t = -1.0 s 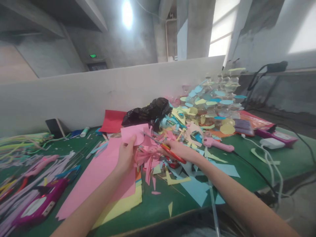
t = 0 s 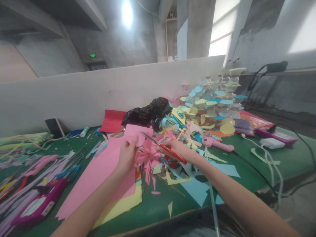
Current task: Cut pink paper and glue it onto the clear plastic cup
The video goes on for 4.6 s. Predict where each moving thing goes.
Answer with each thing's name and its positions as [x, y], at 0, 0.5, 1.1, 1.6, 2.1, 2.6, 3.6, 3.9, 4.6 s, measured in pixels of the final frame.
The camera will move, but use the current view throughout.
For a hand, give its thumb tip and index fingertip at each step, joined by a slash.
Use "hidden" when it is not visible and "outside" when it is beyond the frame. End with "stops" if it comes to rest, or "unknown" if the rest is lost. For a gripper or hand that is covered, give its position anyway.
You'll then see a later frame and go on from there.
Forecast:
left hand: [138, 135]/[134, 142] [139, 136]/[138, 138] [140, 137]/[139, 137] [141, 138]/[142, 138] [143, 136]/[140, 138] [141, 136]/[139, 138] unknown

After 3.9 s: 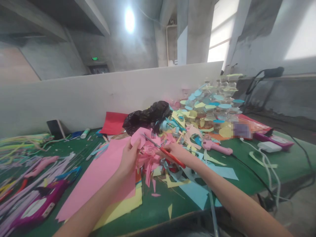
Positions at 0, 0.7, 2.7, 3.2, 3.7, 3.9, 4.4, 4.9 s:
red and yellow scissors: [162, 149] [163, 150] [163, 148] [163, 148] [163, 144] [167, 140] [169, 155] [169, 155]
right hand: [154, 155]/[168, 159] [154, 154]/[165, 157] [155, 153]/[164, 151] [154, 151]/[168, 157] [156, 146]/[170, 155] [159, 141]/[169, 150] [165, 145]/[166, 145] [160, 144]/[162, 148]

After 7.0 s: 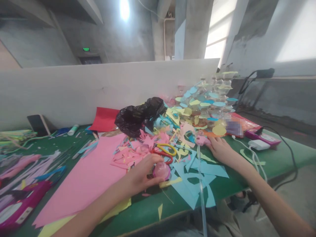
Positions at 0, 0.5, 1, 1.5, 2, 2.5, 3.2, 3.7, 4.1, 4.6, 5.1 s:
pink hot glue gun: [205, 142] [203, 141] [200, 139] [200, 159] [191, 171] [190, 170] [190, 170] [191, 170] stops
plastic cup with pink base: [161, 172] [161, 174] [162, 174] [162, 177] [162, 180] stops
left hand: [162, 179]/[163, 163] [163, 183]/[167, 166] [165, 183]/[164, 168] [165, 188]/[159, 174] [166, 193]/[158, 176] stops

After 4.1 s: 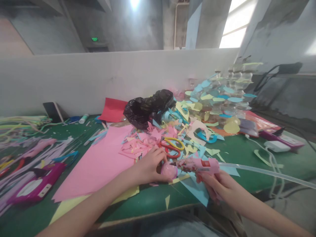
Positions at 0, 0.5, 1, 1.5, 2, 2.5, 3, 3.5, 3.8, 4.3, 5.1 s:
right hand: [197, 172]/[198, 185] [197, 174]/[212, 197] [198, 174]/[214, 199] [199, 174]/[214, 197] [200, 172]/[205, 190] [200, 168]/[205, 187] [199, 170]/[211, 190] [201, 169]/[210, 190] [198, 169]/[204, 189] [194, 171]/[203, 188] [194, 171]/[206, 190]

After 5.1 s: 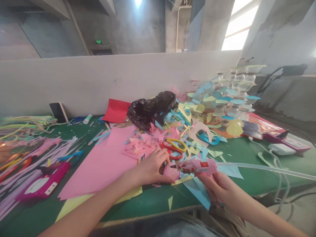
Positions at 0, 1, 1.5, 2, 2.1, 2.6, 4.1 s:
pink hot glue gun: [199, 167] [217, 154] [227, 141] [224, 144] [232, 147] stops
left hand: [176, 185]/[167, 168] [176, 184]/[168, 167] [165, 175]/[161, 157] [152, 144]/[154, 137] [152, 143]/[154, 136] [149, 135]/[150, 137] [160, 162]/[169, 164]
right hand: [197, 173]/[209, 192] [212, 158]/[217, 177] [226, 150]/[231, 152] [230, 149]/[233, 152] [230, 148]/[236, 151] [210, 141]/[211, 141] [169, 150]/[174, 155]

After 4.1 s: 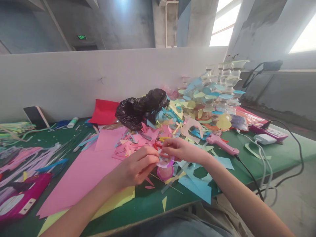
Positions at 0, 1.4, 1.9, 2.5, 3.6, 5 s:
plastic cup with pink base: [165, 172] [165, 171] [165, 171] [165, 170] [157, 160] [154, 159]
clear plastic cup: [164, 159] [163, 158] [163, 159] [162, 160] [164, 147] [165, 147]
left hand: [152, 164]/[161, 165] [163, 172]/[162, 157] [160, 167]/[159, 161] [159, 167]/[158, 159] [160, 163]/[159, 156] [157, 162]/[157, 152]
right hand: [161, 151]/[166, 155] [162, 152]/[167, 155] [162, 154]/[167, 155] [160, 151]/[161, 152] [162, 154]/[160, 141] [165, 154]/[161, 139]

